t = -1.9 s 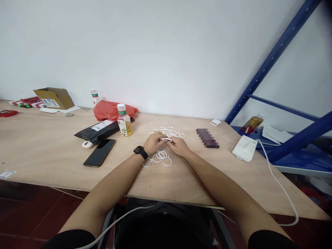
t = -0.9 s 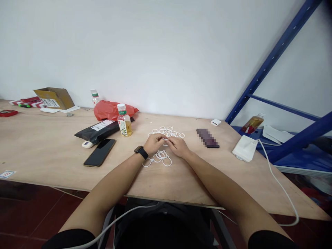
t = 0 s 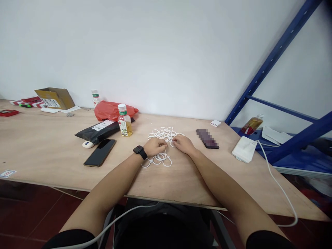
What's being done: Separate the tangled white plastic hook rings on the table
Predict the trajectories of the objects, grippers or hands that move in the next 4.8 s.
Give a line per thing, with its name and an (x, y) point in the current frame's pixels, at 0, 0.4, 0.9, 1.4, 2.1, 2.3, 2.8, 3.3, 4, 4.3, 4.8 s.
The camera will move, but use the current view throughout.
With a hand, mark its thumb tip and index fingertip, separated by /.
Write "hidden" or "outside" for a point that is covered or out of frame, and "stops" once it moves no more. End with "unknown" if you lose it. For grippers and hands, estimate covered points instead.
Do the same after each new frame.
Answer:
white plastic hook ring: (173, 143) (170, 142) (167, 142) (165, 144) (168, 148) (172, 153) stops
white plastic hook ring: hidden hidden hidden hidden hidden (154, 135) (157, 135) (167, 141) (168, 141) (168, 142) hidden
left hand: (166, 146)/(167, 148) (164, 141)/(167, 141) (165, 141)/(168, 139) (162, 141)/(166, 141) (153, 136)/(155, 134) (152, 139)/(154, 138) (157, 136)/(158, 136) (167, 140)/(167, 142) (168, 142)/(169, 143) (168, 141)/(168, 142) (152, 138)/(153, 139)
right hand: (175, 141)/(173, 141) (173, 139)/(170, 139) (169, 141)/(165, 141) (166, 142)/(163, 143) (169, 145)/(167, 145) (169, 145)/(169, 147) (170, 141)/(167, 140) (169, 141)/(166, 139) (171, 142)/(167, 140) (173, 141)/(168, 139) (168, 142)/(165, 141)

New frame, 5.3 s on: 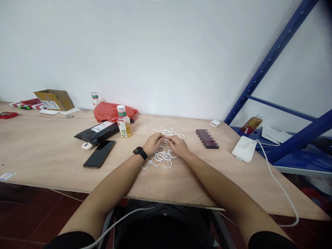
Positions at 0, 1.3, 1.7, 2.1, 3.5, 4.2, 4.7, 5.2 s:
white plastic hook ring: hidden hidden hidden hidden (177, 136) (178, 134) (166, 139) (165, 141)
left hand: (164, 138)/(165, 139) (168, 143)/(171, 139) (163, 146)/(167, 145) (163, 144)/(167, 142) (166, 146)/(167, 146) (165, 141)/(166, 138) (164, 137)/(166, 137) (164, 140)/(165, 140)
right hand: (168, 141)/(165, 138) (172, 141)/(170, 141) (182, 138)/(179, 136) (182, 133)/(179, 133) (181, 140)/(176, 136) (179, 133)/(178, 133) (169, 139)/(166, 136) (167, 141)/(164, 140)

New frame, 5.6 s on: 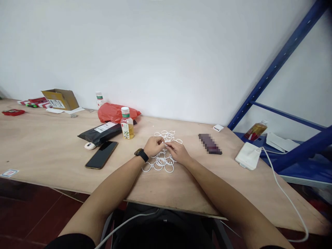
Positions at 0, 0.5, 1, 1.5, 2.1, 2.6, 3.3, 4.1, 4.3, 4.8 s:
white plastic hook ring: (165, 145) (166, 153) hidden hidden hidden hidden hidden hidden hidden hidden
white plastic hook ring: hidden (178, 141) (177, 141) (169, 145) (171, 147) (171, 147) (166, 151) hidden hidden hidden
white plastic hook ring: hidden hidden hidden hidden hidden hidden (175, 142) (169, 144) (169, 145) (170, 147)
left hand: (163, 144)/(164, 145) (164, 149)/(168, 150) (164, 150)/(166, 152) (169, 144)/(170, 145) (172, 148)/(167, 150) (172, 148)/(168, 150) (167, 150)/(167, 150) (170, 144)/(168, 146) (170, 146)/(166, 149) (172, 148)/(169, 149)
right hand: (167, 147)/(163, 144) (182, 141)/(177, 138) (181, 142)/(178, 141) (170, 145)/(168, 146) (172, 147)/(171, 151) (174, 147)/(172, 150) (179, 144)/(174, 140) (171, 144)/(168, 144) (172, 145)/(169, 143) (173, 146)/(170, 145)

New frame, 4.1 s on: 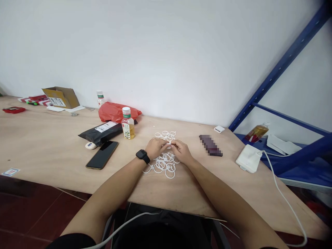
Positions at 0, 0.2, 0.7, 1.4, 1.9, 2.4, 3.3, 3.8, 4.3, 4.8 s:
white plastic hook ring: hidden hidden hidden hidden (173, 143) (171, 142) (170, 146) (169, 146) (167, 148) (168, 149)

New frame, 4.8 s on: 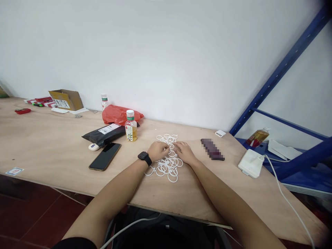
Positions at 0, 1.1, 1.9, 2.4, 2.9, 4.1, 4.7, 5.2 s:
white plastic hook ring: hidden (171, 143) (170, 143) (170, 146) (172, 152) hidden hidden hidden
left hand: (169, 149)/(169, 151) (169, 146)/(170, 137) (169, 143)/(170, 140) (167, 144)/(169, 143) (167, 148)/(170, 149) (171, 148)/(174, 145) (166, 146)/(170, 144) (162, 148)/(165, 147)

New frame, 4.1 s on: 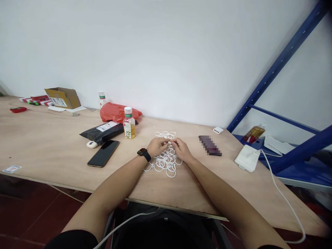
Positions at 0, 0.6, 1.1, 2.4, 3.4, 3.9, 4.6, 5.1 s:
white plastic hook ring: hidden hidden (162, 140) (174, 144) (171, 149) hidden hidden hidden
white plastic hook ring: hidden hidden hidden hidden (161, 139) (170, 143) (172, 146) (175, 147)
left hand: (169, 144)/(172, 141) (164, 142)/(168, 140) (160, 144)/(163, 143) (172, 148)/(173, 148) (161, 142)/(161, 143) (170, 143)/(170, 143) (171, 145)/(172, 146) (162, 143)/(162, 142)
right hand: (172, 143)/(170, 143) (170, 145)/(166, 143) (172, 145)/(170, 145) (177, 144)/(174, 146) (174, 143)/(172, 141) (173, 145)/(169, 143) (174, 147)/(173, 147) (179, 147)/(176, 149)

